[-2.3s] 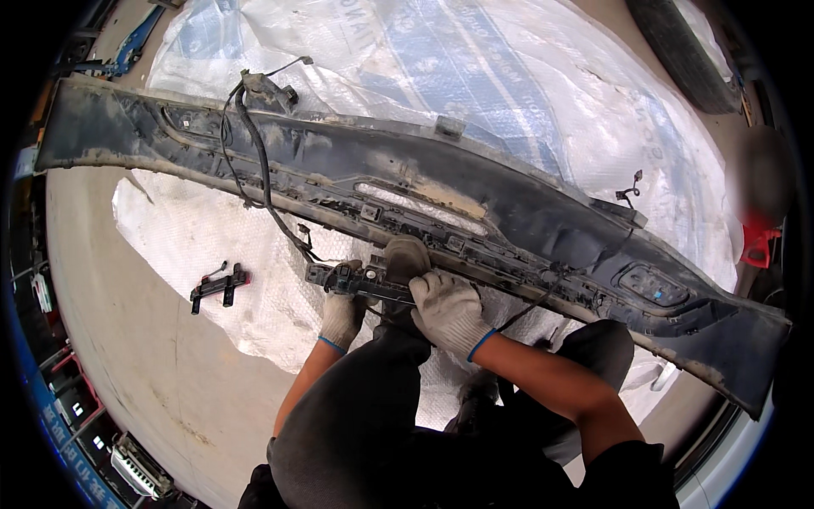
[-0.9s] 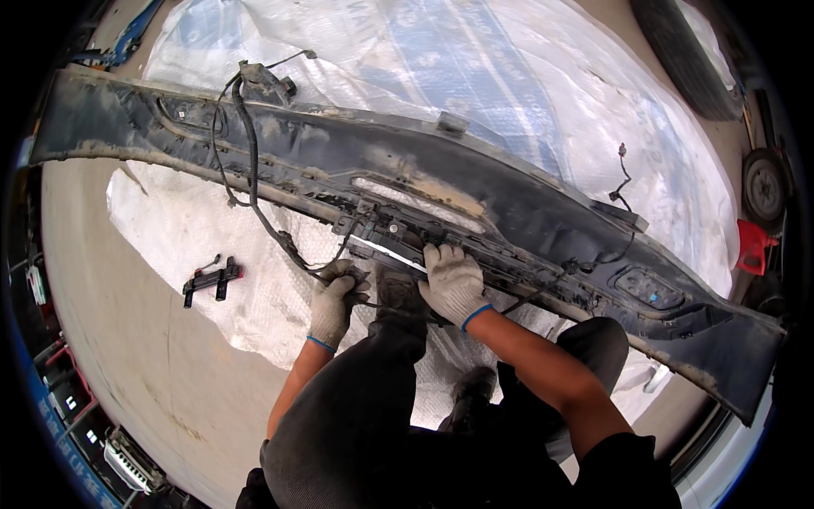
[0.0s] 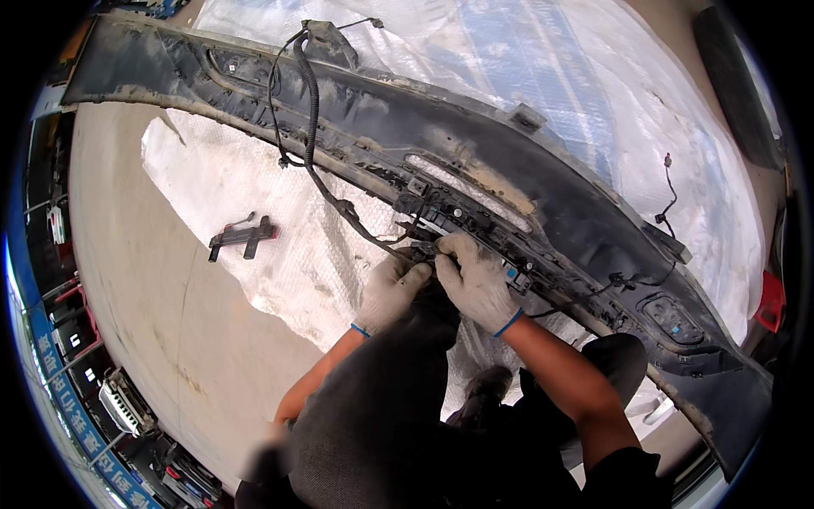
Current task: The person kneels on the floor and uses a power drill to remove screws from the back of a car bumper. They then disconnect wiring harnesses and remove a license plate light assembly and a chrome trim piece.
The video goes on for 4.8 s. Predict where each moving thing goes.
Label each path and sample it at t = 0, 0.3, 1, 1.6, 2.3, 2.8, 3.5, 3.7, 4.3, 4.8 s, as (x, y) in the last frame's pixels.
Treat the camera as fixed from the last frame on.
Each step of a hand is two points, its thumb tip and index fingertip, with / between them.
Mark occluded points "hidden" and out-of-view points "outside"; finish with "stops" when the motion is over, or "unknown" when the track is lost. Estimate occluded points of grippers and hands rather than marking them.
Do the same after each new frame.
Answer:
long black car bumper: (481, 159) (481, 159) (481, 159) (481, 159) (485, 155) (484, 143) (489, 158) (493, 153) (506, 158) (501, 153)
black and red light assembly: (458, 234) (457, 235) (454, 239) (468, 243) stops
black wiring harness: (333, 204) (343, 203) (353, 196) (347, 197) (343, 158) stops
left hand: (424, 268)/(425, 255) (425, 271)/(427, 251) (410, 248)/(428, 267) (398, 245)/(421, 269) (376, 350)/(371, 341) (289, 266)/(277, 247) (429, 235)/(431, 189) (430, 232)/(433, 187) stops
right hand: (438, 260)/(443, 244) (433, 268)/(434, 246) (430, 265)/(432, 248) (479, 266)/(484, 234) (550, 275)/(559, 251) (540, 270)/(555, 247) (579, 337)/(602, 319) (548, 410)/(568, 403) (505, 437)/(518, 435) (502, 440)/(512, 438)

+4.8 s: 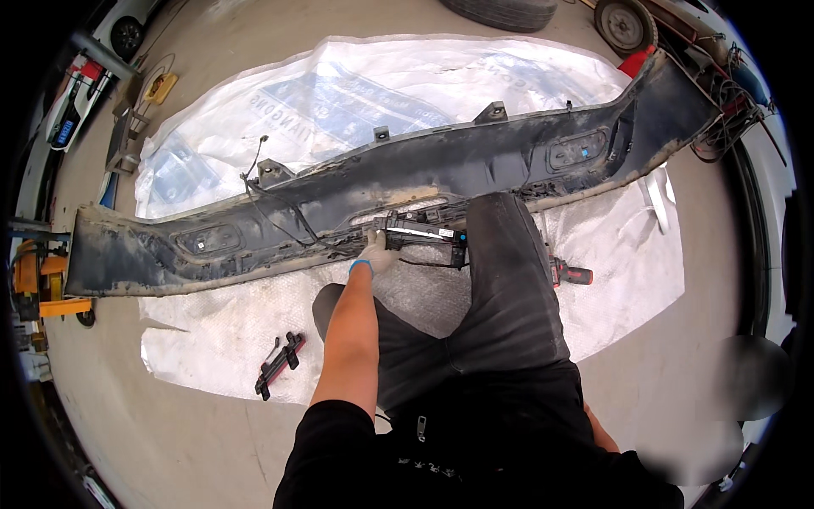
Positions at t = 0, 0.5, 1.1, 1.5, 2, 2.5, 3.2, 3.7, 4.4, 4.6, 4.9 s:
long black car bumper: (397, 182) (395, 183) (399, 184) (397, 184) (396, 186) (439, 167) (390, 190) stops
black and red light assembly: (422, 238) (422, 238) (427, 238) (430, 236) (426, 236) (423, 236) (420, 237) (421, 233) (439, 236) (434, 235) (429, 235)
left hand: (396, 256)/(375, 233) (393, 257)/(375, 233) (405, 257)/(382, 234) (401, 252)/(391, 245) (398, 255)/(384, 239) (394, 252)/(385, 242) (384, 251)/(379, 257) (374, 246)/(368, 256) (452, 250)/(444, 269) (417, 246)/(439, 268) (393, 242)/(393, 239)
right hand: (582, 338)/(589, 331) (586, 337)/(591, 332) (613, 320)/(617, 315) (590, 226)/(590, 220) (527, 177)/(533, 172) (312, 235)/(320, 222) (466, 254)/(464, 238) (461, 245)/(461, 231) (474, 237)/(478, 226) (472, 236)/(477, 227) (475, 248)/(471, 236)

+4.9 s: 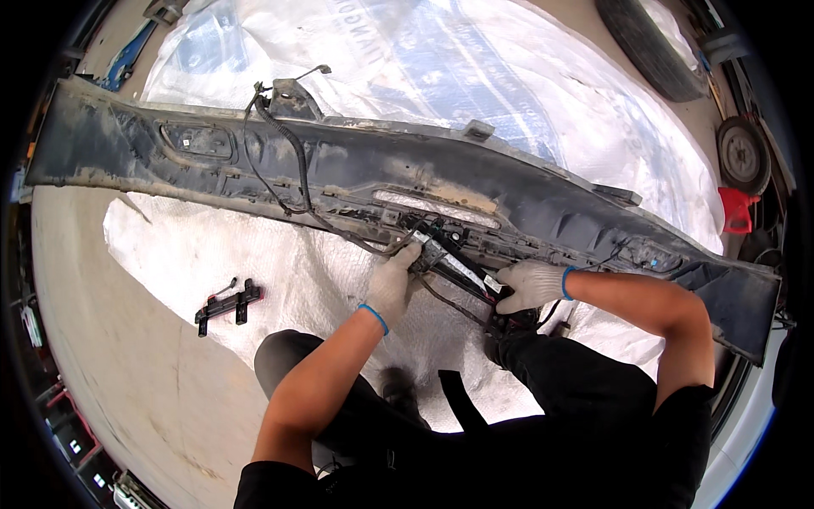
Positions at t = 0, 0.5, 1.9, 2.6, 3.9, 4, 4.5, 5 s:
black and red light assembly: (460, 268) (457, 255) (456, 260) (454, 262) (444, 266) (442, 265) (440, 260) (448, 268)
black wiring harness: (315, 218) (315, 218) (315, 218) (321, 214) (312, 220) (314, 219) (314, 221) (345, 210)
small metal screwdriver: hidden hidden (464, 219) (456, 251) (442, 262) (441, 262) (438, 265) (435, 269)
left hand: (413, 247)/(415, 242) (407, 240)/(418, 239) (423, 253)/(421, 246) (424, 240)/(435, 244) (444, 246)/(426, 250) (440, 241)/(422, 249) (430, 225)/(412, 242) (422, 225)/(410, 243)
right hand: (500, 309)/(502, 285) (497, 297)/(506, 273) (476, 239)/(477, 223) (475, 260)/(491, 250) (452, 264)/(464, 257) (454, 266)/(467, 261) (465, 268)/(466, 257) (456, 269)/(466, 268)

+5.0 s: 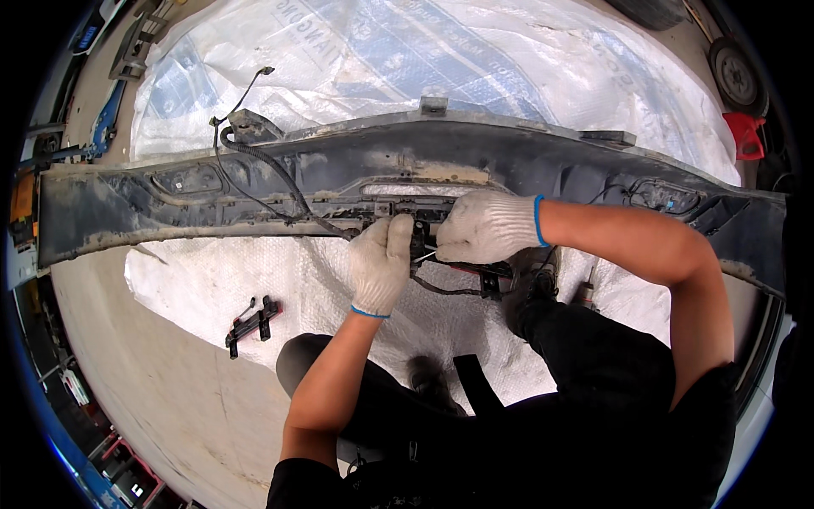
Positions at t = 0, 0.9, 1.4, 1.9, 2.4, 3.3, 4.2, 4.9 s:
black and red light assembly: (440, 252) (444, 251) (449, 256) (446, 256) (450, 256) (450, 257) (425, 231) (432, 236)
left hand: (403, 215)/(398, 235) (406, 211)/(407, 232) (428, 222)/(418, 229) (414, 210)/(411, 241) (409, 205)/(405, 238) (408, 212)/(406, 244) (368, 198)/(386, 219) (394, 209)/(398, 229)

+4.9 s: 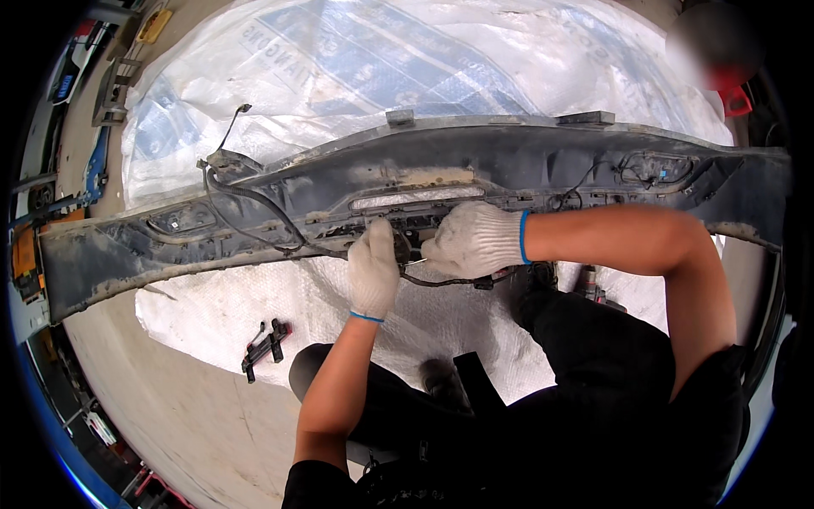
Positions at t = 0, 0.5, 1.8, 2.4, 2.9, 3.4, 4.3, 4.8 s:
black and red light assembly: (420, 246) (417, 246) (422, 268) (422, 268) (422, 268) (418, 253) (427, 248) (425, 259)
black wiring harness: (310, 246) (304, 252) (286, 258) (286, 258) (329, 247) (325, 253) (330, 241) (311, 264)
small metal screwdriver: (416, 261) (418, 256) (448, 242) (475, 250) (414, 255) (426, 279) (433, 262) (484, 221)
small black plastic cover: hidden hidden (314, 226) (316, 299) (319, 334) stops
left hand: (379, 224)/(387, 243) (375, 215)/(389, 237) (303, 207)/(325, 212) (332, 303)/(312, 306) (409, 283)/(415, 264) (435, 295)/(432, 271) (434, 292)/(436, 262) (401, 285)/(401, 297)
right hand: (438, 262)/(453, 252) (449, 257)/(460, 250) (458, 249)/(477, 233) (487, 249)/(499, 240) (436, 260)/(440, 253) (447, 289)/(448, 267) (449, 271)/(457, 265) (494, 229)/(493, 224)

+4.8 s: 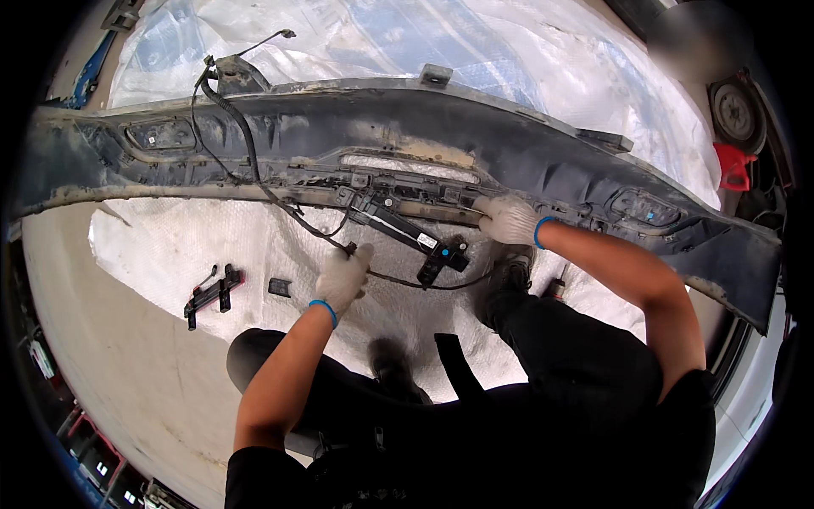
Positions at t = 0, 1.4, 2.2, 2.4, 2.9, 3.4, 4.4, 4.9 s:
black and red light assembly: (404, 233) (467, 186) (447, 227) (444, 221) (445, 217) (449, 218) (462, 225) (447, 282)
black wiring harness: (286, 210) (304, 198) (292, 196) (295, 198) (291, 200) (296, 204) (284, 202) (316, 195)
small metal screwdriver: (472, 210) (504, 195) (469, 220) (459, 227) (462, 237) (451, 243) (481, 243) (485, 250)
left hand: (374, 254)/(370, 268) (468, 219)/(468, 239) (447, 163)/(463, 191) (439, 142)/(466, 167) (448, 155)/(453, 177) (449, 166)/(452, 179) (449, 209)/(453, 169) (474, 276)/(490, 232)
right hand: (482, 219)/(480, 215) (498, 228)/(508, 198) (486, 198)/(491, 200) (487, 251)/(488, 238) (485, 259)/(487, 242) (463, 266)/(475, 262) (492, 242)/(502, 271) (496, 251)/(502, 277)

